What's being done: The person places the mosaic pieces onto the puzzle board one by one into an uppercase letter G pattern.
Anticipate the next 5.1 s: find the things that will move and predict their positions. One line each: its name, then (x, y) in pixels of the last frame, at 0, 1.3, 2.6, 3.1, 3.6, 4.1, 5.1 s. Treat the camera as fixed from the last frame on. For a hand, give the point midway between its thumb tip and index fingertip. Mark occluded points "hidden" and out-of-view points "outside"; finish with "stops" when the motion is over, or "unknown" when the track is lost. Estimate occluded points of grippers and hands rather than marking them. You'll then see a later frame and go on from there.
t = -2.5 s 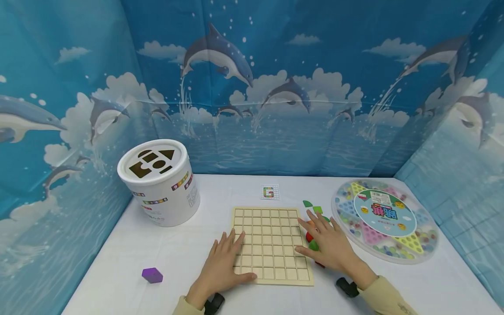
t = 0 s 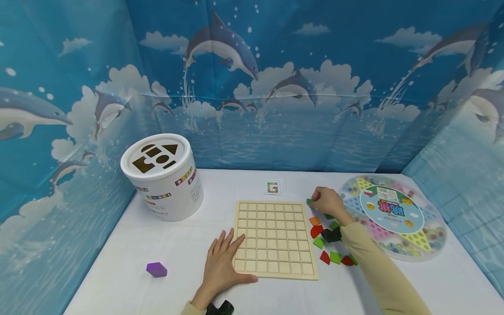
dark green quarter-circle tile: (310, 202) (255, 212) (251, 216) stops
right hand: (319, 203) (263, 211) (261, 213) (262, 214) (264, 213) (289, 201) (330, 205)

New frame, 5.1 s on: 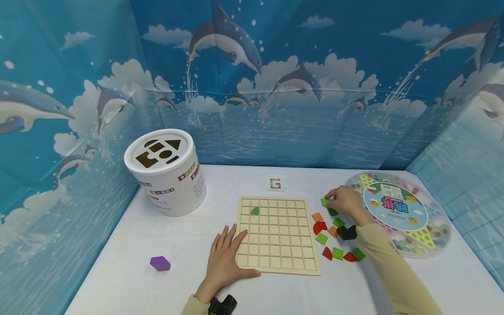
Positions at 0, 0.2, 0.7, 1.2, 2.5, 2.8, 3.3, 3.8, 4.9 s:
light green square tile: (325, 202) (324, 203) (321, 203) (319, 203) (266, 208) stops
right hand: (333, 202) (332, 203) (329, 204) (328, 203) (275, 207) (272, 208) (273, 209) (275, 209) (290, 205)

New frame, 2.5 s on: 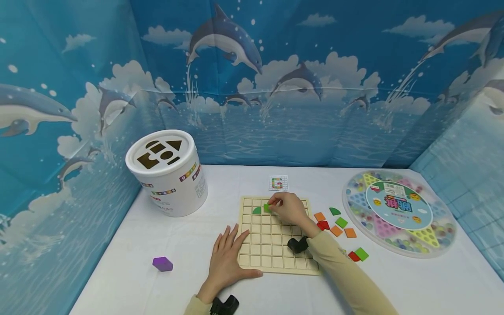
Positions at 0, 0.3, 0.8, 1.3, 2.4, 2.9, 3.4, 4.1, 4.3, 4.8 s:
right hand: (276, 207) (274, 207) (275, 209) (276, 209) (292, 205) (321, 200) (340, 211) (340, 220) (333, 219) (325, 215)

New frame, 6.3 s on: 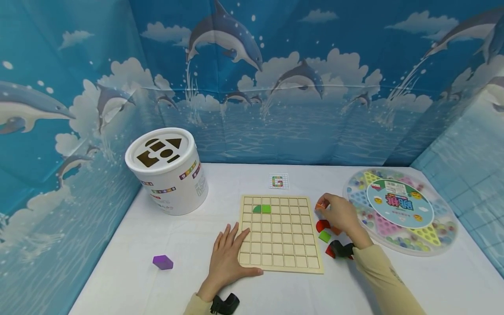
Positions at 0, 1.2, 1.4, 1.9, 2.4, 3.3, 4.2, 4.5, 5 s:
orange square tile: (320, 208) (275, 209) stops
right hand: (325, 208) (283, 207) (283, 207) (284, 206) (284, 208) (314, 206) (342, 212) (340, 212) (338, 212)

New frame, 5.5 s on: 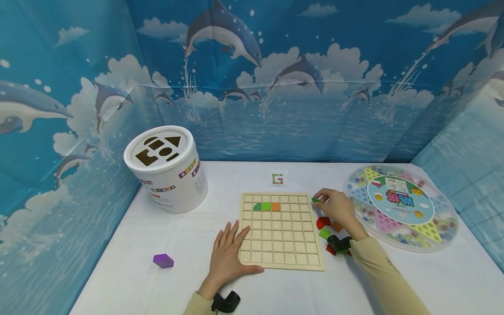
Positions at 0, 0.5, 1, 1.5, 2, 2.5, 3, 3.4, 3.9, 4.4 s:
dark green quarter-circle tile: (316, 200) (297, 200) (286, 205) stops
right hand: (322, 201) (305, 202) (294, 205) (293, 205) (293, 206) (294, 207) (298, 207) (323, 201) (338, 221) (333, 231)

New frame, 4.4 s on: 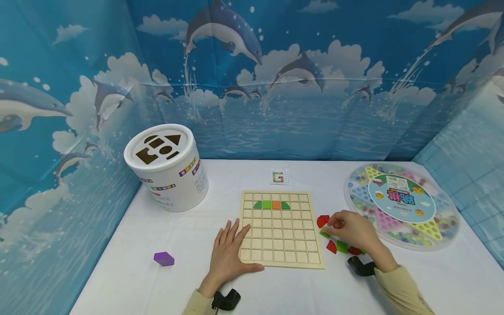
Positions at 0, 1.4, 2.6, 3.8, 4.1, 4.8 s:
light green square tile: (325, 232) (329, 228) (263, 217) (258, 214) stops
right hand: (334, 230) (334, 229) (272, 216) (268, 211) (268, 212) (275, 212)

